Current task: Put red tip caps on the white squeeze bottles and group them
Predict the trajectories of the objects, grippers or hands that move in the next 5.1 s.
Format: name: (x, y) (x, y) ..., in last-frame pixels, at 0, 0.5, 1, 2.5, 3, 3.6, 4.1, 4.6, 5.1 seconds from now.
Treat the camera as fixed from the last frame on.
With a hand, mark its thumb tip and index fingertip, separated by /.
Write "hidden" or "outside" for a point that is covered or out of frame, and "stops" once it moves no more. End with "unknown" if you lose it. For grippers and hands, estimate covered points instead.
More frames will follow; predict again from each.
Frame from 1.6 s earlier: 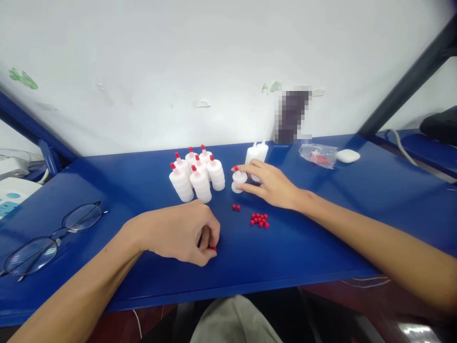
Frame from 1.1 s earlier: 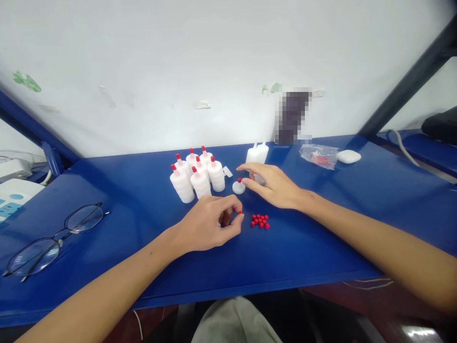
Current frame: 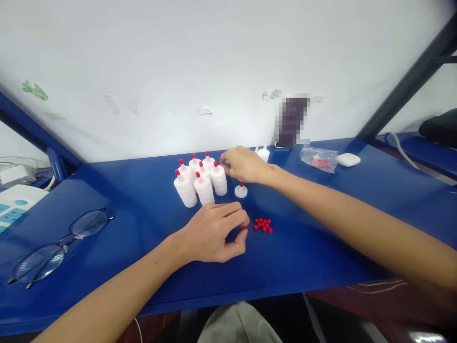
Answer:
white nozzle top with red tip: (226, 164) (242, 179) (241, 189) (241, 189) hidden hidden hidden hidden hidden
short white bottle with red tip: (241, 191) (241, 191) (241, 191) (241, 191) (241, 191) (241, 191) (242, 186) (228, 196) (220, 191)
white nozzle top with red tip: hidden hidden hidden (252, 168) (242, 181) (241, 180) (241, 181) (227, 191) (219, 187)
left hand: (240, 230)/(243, 232) (239, 224)/(242, 226) (235, 204)/(239, 199) (244, 213)/(234, 216) (245, 218)/(231, 227) (245, 225)/(229, 232) (245, 223)/(229, 232) (250, 230)/(232, 238) (243, 213)/(233, 223)
right hand: (227, 168)/(222, 167) (248, 178)/(244, 171) (248, 182)/(248, 182) (248, 175)/(245, 170) (238, 188)/(242, 180) (236, 186)/(247, 183) (231, 188)/(249, 188) (241, 199)/(242, 201) (249, 194)/(242, 198)

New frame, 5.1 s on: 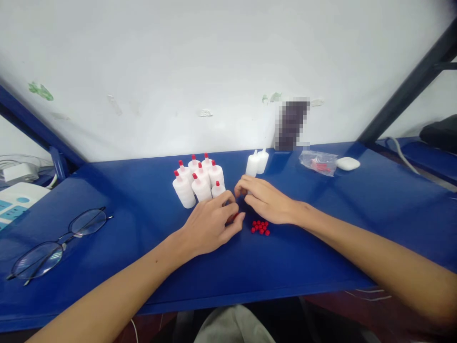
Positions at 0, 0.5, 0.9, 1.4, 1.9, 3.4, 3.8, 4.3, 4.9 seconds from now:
white nozzle top: hidden (253, 193) (249, 191) (248, 198) (251, 203) (250, 183) (250, 174) (228, 176) (224, 177)
white nozzle top: hidden hidden hidden hidden hidden hidden (255, 188) (248, 189) (238, 189)
red tip cap: hidden (232, 221) (233, 220) (236, 204) (241, 207) (246, 176) (250, 164) (224, 169) (224, 179)
left hand: (241, 215)/(231, 224) (243, 217)/(229, 227) (244, 217)/(230, 227) (238, 206)/(231, 214) (242, 212)/(237, 216) (248, 222)/(232, 231) (248, 222)/(232, 232) (247, 224)/(234, 230) (248, 223)/(236, 228)
right hand: (248, 196)/(241, 200) (244, 201)/(236, 182) (244, 196)/(246, 191) (244, 205)/(244, 201) (246, 212)/(251, 208) (248, 185)/(251, 193) (253, 163)/(251, 191) (222, 175)/(229, 182) (227, 178)/(229, 182)

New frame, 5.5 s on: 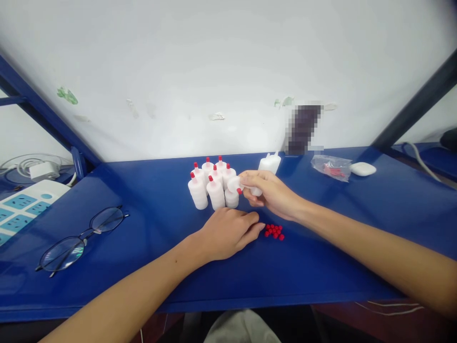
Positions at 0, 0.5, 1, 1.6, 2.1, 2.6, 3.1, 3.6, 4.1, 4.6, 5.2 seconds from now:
white nozzle top: (254, 191) (253, 190) hidden hidden (264, 200) (274, 208) (275, 217) (248, 193) (230, 175) (231, 175) (233, 181)
white squeeze bottle: (265, 164) (265, 164) (265, 164) (265, 164) (265, 164) (265, 164) (265, 164) (265, 164) (265, 164) (264, 169) (264, 181)
red tip cap: (239, 191) (237, 188) (240, 177) (230, 180) (230, 180) (230, 180) (230, 180) hidden hidden hidden hidden
red tip cap: hidden hidden hidden hidden hidden (261, 210) (267, 221) (236, 186) (229, 166) (230, 170) (232, 174)
left hand: (262, 227)/(248, 232) (261, 227)/(248, 232) (262, 227)/(248, 233) (261, 227)/(248, 233) (259, 217)/(255, 218) (259, 215)/(265, 212) (267, 223)/(272, 226) (236, 192)/(239, 183) (223, 171)/(226, 164) (229, 170)/(231, 167) (248, 201)/(257, 196)
right hand: (238, 180)/(245, 191) (239, 176)/(242, 189) (237, 176)/(240, 175) (234, 180)/(244, 181) (259, 190)/(257, 193) (265, 197)/(263, 202) (265, 203)/(264, 207) (252, 209)/(242, 190) (286, 157)/(300, 166) (273, 166)/(264, 161) (263, 171)/(257, 174)

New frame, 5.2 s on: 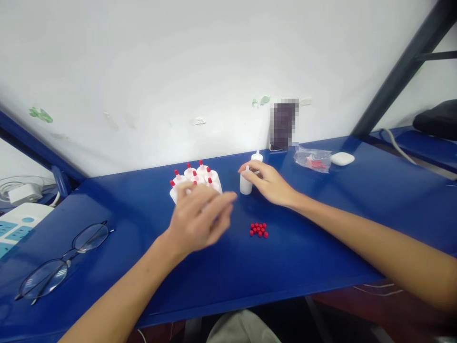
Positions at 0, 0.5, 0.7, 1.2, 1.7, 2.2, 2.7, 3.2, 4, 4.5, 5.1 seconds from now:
left hand: (226, 204)/(234, 198) (264, 241)/(251, 222) (265, 241)/(251, 225) (264, 241)/(248, 226) (257, 241)/(244, 230) (270, 241)/(243, 230) (257, 234)/(243, 235) (251, 239)/(235, 234) (250, 238)/(233, 237) stops
right hand: (243, 172)/(240, 175) (238, 184)/(235, 185) (239, 183)/(236, 186) stops

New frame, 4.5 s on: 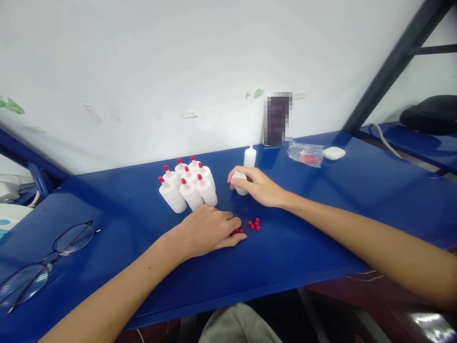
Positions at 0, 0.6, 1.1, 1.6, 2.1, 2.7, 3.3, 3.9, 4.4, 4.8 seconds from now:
white squeeze bottle: (240, 183) (240, 184) (240, 183) (240, 184) (240, 184) (242, 202) (241, 210) (245, 203) (234, 185) (231, 194)
red tip cap: hidden hidden hidden hidden hidden (231, 208) hidden hidden (231, 173) (223, 186)
left hand: (244, 237)/(226, 233) (244, 234)/(227, 235) (246, 240)/(226, 236) (253, 241)/(230, 234) (247, 230)/(228, 237) (235, 211)/(220, 225) (237, 220)/(223, 230) (240, 219)/(228, 228) (244, 227)/(226, 236) (243, 227)/(227, 235)
right hand: (232, 180)/(230, 185) (232, 181)/(229, 186) (232, 181)/(229, 186) (232, 181)/(230, 187) (232, 189)/(227, 188) (233, 203)/(247, 212) (225, 223)/(246, 218) (229, 211)/(244, 214) (228, 190)/(240, 192) (227, 200)/(234, 191)

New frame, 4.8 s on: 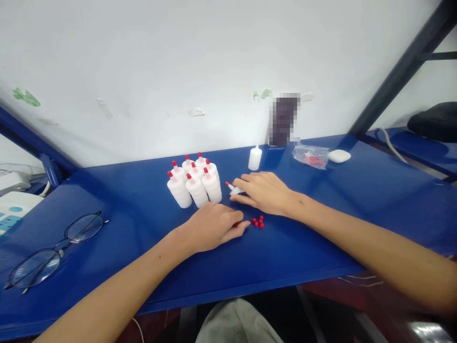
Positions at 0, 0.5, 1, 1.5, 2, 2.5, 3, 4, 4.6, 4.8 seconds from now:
white nozzle top: hidden hidden hidden (249, 209) (249, 191) (249, 175) (234, 187) (238, 187) stops
left hand: (246, 224)/(230, 231) (245, 221)/(229, 229) (241, 209)/(225, 221) (247, 214)/(231, 218) (252, 232)/(232, 230) (251, 231)/(231, 232) (251, 229)/(232, 231) (246, 218)/(228, 223) (248, 217)/(230, 219) (248, 215)/(230, 216)
right hand: (231, 198)/(238, 189) (234, 202)/(233, 184) (236, 207)/(249, 215) (238, 217)/(255, 216) (250, 178)/(259, 193) (247, 166)/(235, 175) (230, 189)/(228, 185) (233, 223)/(245, 223) (235, 217)/(249, 224) (239, 214)/(246, 219)

